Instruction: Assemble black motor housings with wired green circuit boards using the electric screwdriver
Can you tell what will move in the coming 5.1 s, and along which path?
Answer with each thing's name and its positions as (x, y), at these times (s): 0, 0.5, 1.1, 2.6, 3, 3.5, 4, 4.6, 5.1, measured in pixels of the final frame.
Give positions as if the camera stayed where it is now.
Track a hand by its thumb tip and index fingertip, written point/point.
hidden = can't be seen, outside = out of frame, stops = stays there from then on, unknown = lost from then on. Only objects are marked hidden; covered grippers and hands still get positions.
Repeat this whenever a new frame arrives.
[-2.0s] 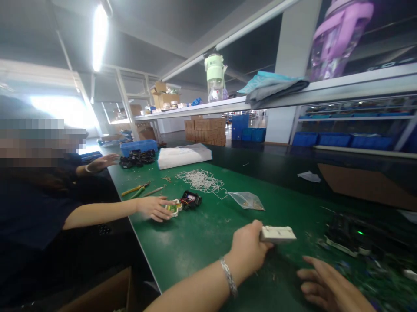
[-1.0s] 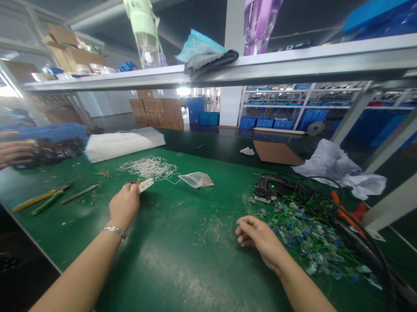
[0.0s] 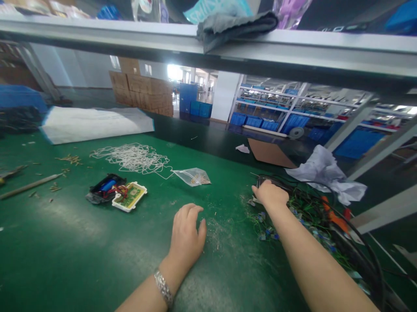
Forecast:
black motor housing wired to white circuit board cover: (262, 185) (260, 184) (219, 227) (189, 212) (230, 242) (244, 259) (242, 259) stops
black electric screwdriver: (349, 253) (349, 253) (349, 253) (349, 253) (358, 254) (397, 256) (399, 288) (344, 256) (335, 261)
left hand: (200, 220)/(203, 210) (214, 226)/(211, 216) (213, 221)/(214, 217) (184, 207)/(187, 197) (226, 239)/(225, 236) (237, 269)/(232, 239) (236, 274)/(229, 246) (228, 286)/(229, 246) (228, 279)/(229, 249)
right hand: (253, 186)/(265, 187) (270, 186)/(266, 192) (226, 238)/(235, 212) (298, 219)/(302, 204) (357, 256)/(350, 252) (371, 247)/(389, 246) (375, 264)/(391, 226) (297, 249)/(311, 229) (294, 249)/(309, 234)

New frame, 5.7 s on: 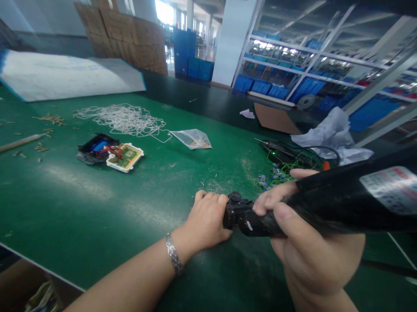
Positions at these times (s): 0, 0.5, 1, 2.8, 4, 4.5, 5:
black motor housing wired to white circuit board cover: (236, 211) (237, 212) (243, 212) (238, 214) (230, 214) (235, 214) (233, 194)
black electric screwdriver: (339, 199) (339, 201) (326, 177) (352, 184) hidden (403, 201) (377, 207)
left hand: (229, 228)/(229, 208) (227, 226)/(228, 210) (243, 240)/(238, 208) (218, 217)/(235, 199) (226, 218)/(229, 202) (227, 220)/(232, 204) (235, 200)/(222, 191)
right hand: (277, 202)/(296, 175) (272, 202)/(290, 181) (322, 159)/(344, 132) (351, 166)/(379, 147) (299, 178)/(313, 171) unknown

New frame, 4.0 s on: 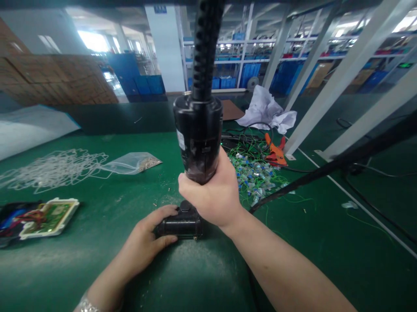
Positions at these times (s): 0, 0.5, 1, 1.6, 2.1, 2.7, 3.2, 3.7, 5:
black motor housing wired to white circuit board cover: (179, 224) (183, 222) (170, 204) (172, 210) (161, 204) (165, 198) (165, 202) (170, 206) (165, 205)
black electric screwdriver: (198, 143) (264, 157) (285, 162) (282, 180) stops
left hand: (174, 231)/(176, 212) (176, 232)/(178, 213) (167, 211)/(163, 206) (174, 215)/(176, 205) (158, 209)/(166, 201) (148, 200)/(161, 198) (155, 202)/(168, 198) (162, 213)/(171, 202) (159, 207)/(168, 199)

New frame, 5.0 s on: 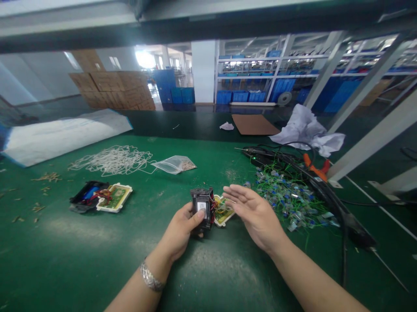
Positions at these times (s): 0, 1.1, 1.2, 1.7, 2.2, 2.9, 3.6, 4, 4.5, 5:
black motor housing wired to white circuit board cover: (208, 209) (211, 212) (209, 210) (206, 208) (199, 203) (202, 200) (202, 200) (203, 202) (205, 200) (206, 198)
thin white rubber gasket: hidden (228, 194) (228, 192) (229, 190) (224, 214) (225, 226) hidden hidden (219, 225) (217, 216)
left hand: (207, 209)/(208, 204) (207, 220)/(208, 202) (203, 218)/(206, 200) (200, 211)/(201, 198) (187, 200)/(181, 191) (217, 225)/(220, 228) (223, 228)/(224, 233) (219, 231)/(223, 235) (211, 226)/(213, 230) (207, 221)/(203, 226)
right hand: (233, 205)/(231, 188) (234, 196)/(238, 199) (235, 196)/(240, 200) (244, 195)/(238, 191) (225, 212)/(223, 208) (228, 216)/(221, 216) (230, 223)/(224, 198) (226, 225)/(216, 202) (220, 214)/(220, 200) (229, 200)/(230, 203)

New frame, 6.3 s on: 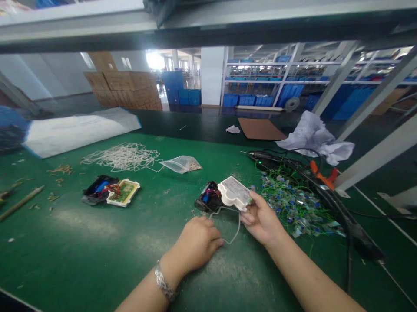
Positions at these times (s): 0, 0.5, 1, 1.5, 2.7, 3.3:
black motor housing wired to white circuit board cover: (223, 195) (224, 196) (223, 198) (222, 195) (113, 211) (113, 211)
thin white rubber gasket: (229, 225) (182, 237) hidden hidden hidden hidden
left hand: (222, 241)/(216, 245) (180, 222)/(176, 232) (170, 181)/(165, 171) (200, 192)/(203, 198) (86, 204)/(87, 201) (178, 180)/(178, 172)
right hand: (247, 190)/(244, 196) (248, 192)/(246, 193) (244, 192)/(243, 195) (243, 191)/(239, 192) (219, 203)/(215, 199) (203, 189)/(206, 190)

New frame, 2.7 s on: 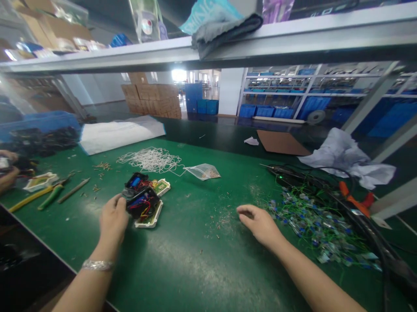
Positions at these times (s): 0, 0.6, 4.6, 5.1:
left hand: (127, 199)/(126, 196) (202, 187)/(202, 179) unknown
right hand: (240, 214)/(235, 210) (222, 199)/(225, 200) unknown

